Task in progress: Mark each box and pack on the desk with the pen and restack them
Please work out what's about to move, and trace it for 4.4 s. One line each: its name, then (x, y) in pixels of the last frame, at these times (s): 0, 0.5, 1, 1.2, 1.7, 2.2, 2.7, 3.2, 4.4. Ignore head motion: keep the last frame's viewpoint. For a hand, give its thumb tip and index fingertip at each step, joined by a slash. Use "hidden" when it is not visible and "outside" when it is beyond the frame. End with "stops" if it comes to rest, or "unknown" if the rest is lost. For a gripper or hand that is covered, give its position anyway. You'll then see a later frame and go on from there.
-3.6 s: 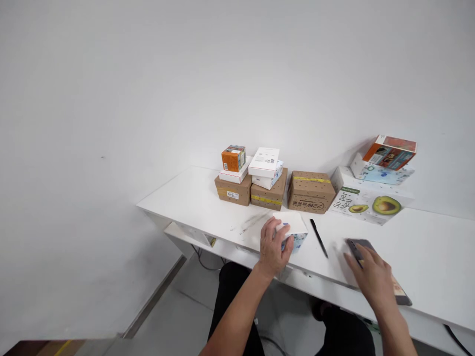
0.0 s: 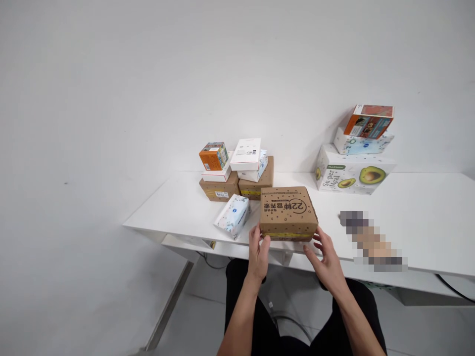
brown dotted cardboard box with yellow tape: (288, 213) (290, 219) (292, 226) (292, 226) (291, 219) (289, 216) (287, 215) (288, 215) (282, 213)
black pen: hidden hidden hidden hidden hidden hidden hidden (361, 194) (297, 198)
left hand: (265, 236)/(261, 222) (271, 242)/(260, 222) (276, 248)/(259, 222) (276, 250)/(261, 225) (272, 241)/(259, 220) (273, 241)/(261, 220) (278, 242)/(278, 223) (279, 238)/(278, 223) (280, 239)/(277, 219)
right hand: (307, 246)/(317, 223) (312, 247)/(318, 225) (313, 249)/(316, 229) (307, 255)/(309, 238) (315, 245)/(320, 223) (322, 224)/(320, 216) (315, 223)/(314, 223) (341, 192)/(340, 196) (279, 200)/(280, 206)

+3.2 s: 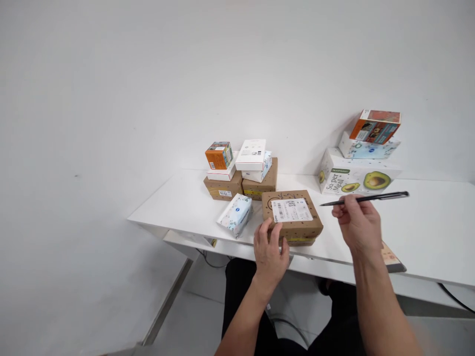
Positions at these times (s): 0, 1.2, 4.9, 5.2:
black pen: (365, 199) (301, 200) (323, 229) (323, 229)
smartphone with picture case: (389, 256) (389, 256) (286, 240) (287, 240)
right hand: (345, 196)/(344, 199) (282, 201)/(283, 207) (293, 225)/(268, 220) (296, 227)/(273, 222)

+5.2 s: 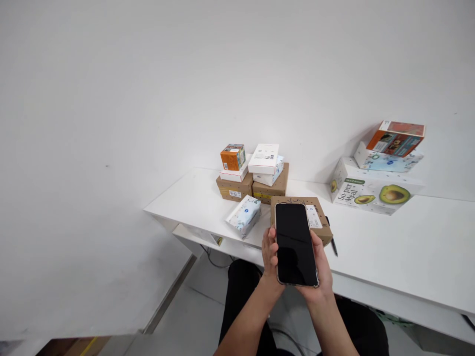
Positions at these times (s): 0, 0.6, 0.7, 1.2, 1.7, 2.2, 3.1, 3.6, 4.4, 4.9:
brown dotted cardboard box with yellow tape: hidden hidden (298, 221) (309, 217) (313, 191) (309, 182) stops
small white and blue tissue pack: (243, 216) (243, 216) (243, 216) (243, 216) (243, 216) (243, 216) (308, 156) (303, 158) stops
black pen: (332, 237) (332, 237) (332, 237) (332, 237) (332, 237) (335, 227) (348, 225) (360, 223) (354, 223) (344, 224)
smartphone with picture case: (296, 244) (311, 246) (342, 252) (373, 249) (378, 248) stops
small orange printed box: (396, 138) (396, 138) (396, 138) (396, 138) (396, 138) (396, 138) (396, 138) (396, 138) (311, 221) (300, 229)
right hand: (305, 232)/(282, 225) (326, 235)/(297, 226) (361, 241)/(329, 225) (365, 248)/(376, 241) (353, 237)/(361, 233) (333, 237)/(331, 229) (341, 241)/(335, 234) stops

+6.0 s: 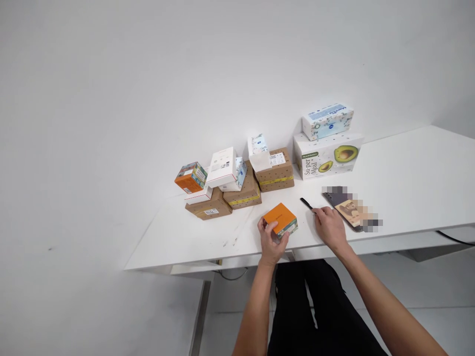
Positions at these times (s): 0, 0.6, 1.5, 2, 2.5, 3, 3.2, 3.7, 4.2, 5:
black pen: (310, 207) (309, 208) (311, 206) (311, 206) (311, 206) (310, 206) (310, 205) (318, 204) (304, 214) (278, 202)
small orange printed box: (281, 221) (283, 225) (277, 222) (274, 225) (274, 226) (274, 224) (273, 225) (274, 224) (271, 217) (270, 217)
left hand: (286, 234)/(277, 223) (281, 232)/(270, 217) (283, 243)/(257, 214) (280, 240)/(258, 209) (280, 246)/(252, 218) (278, 242)/(251, 214) (279, 237)/(256, 208) (280, 244)/(254, 215) (274, 233)/(257, 211) (268, 232)/(268, 225)
right hand: (317, 214)/(313, 209) (317, 215)/(313, 210) (319, 214)/(315, 208) (318, 214)/(315, 209) (318, 214)/(314, 209) (319, 214)/(314, 208) (318, 214)/(315, 208) (324, 210)/(325, 202) (308, 217)/(305, 208) (270, 201)/(275, 201)

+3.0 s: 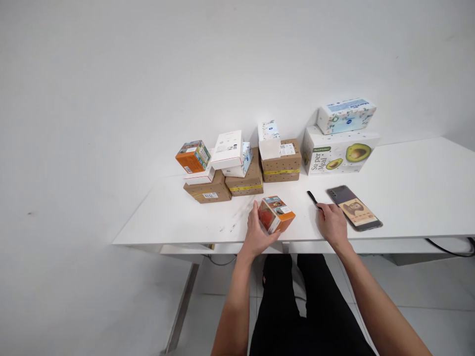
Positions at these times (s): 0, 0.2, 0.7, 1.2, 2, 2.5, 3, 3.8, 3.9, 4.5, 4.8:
black pen: (315, 201) (314, 200) (324, 199) (312, 207) (289, 190) (284, 192) (279, 190) (303, 184) (299, 186) (292, 206) (292, 206)
left hand: (278, 233)/(255, 201) (281, 228)/(260, 196) (280, 234)/(257, 203) (275, 224)/(260, 199) (270, 222)/(270, 215) stops
right hand: (322, 210)/(317, 204) (321, 210)/(318, 204) (328, 206)/(331, 199) (315, 211)/(312, 201) (279, 188)/(284, 190) (273, 193)/(275, 193) (271, 195)/(272, 196) (291, 188)/(291, 193) (292, 194)/(294, 198) (327, 201)/(342, 194) (337, 205)/(349, 199)

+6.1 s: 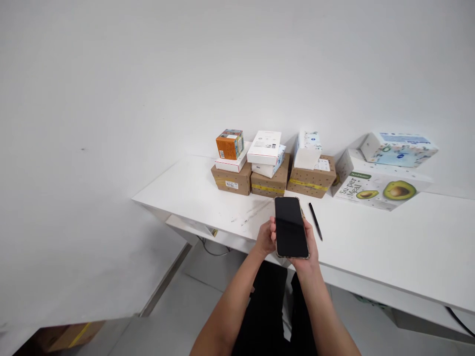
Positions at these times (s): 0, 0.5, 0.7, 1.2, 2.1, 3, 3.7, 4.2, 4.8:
smartphone with picture case: (291, 227) (291, 228) (291, 228) (294, 229) (396, 257) (395, 247) stops
small orange printed box: hidden hidden hidden hidden (292, 216) (347, 181) (333, 155) stops
white tissue pack with blue lettering: (399, 149) (399, 149) (399, 149) (399, 149) (399, 149) (399, 149) (399, 149) (392, 147) (359, 194)
right hand: (299, 217)/(282, 213) (299, 218)/(280, 214) (298, 218)/(280, 215) (303, 218)/(283, 214) (368, 243)/(379, 235) (338, 196)/(362, 181) (372, 150)/(398, 140) (368, 150)/(404, 140) (397, 196)/(361, 187)

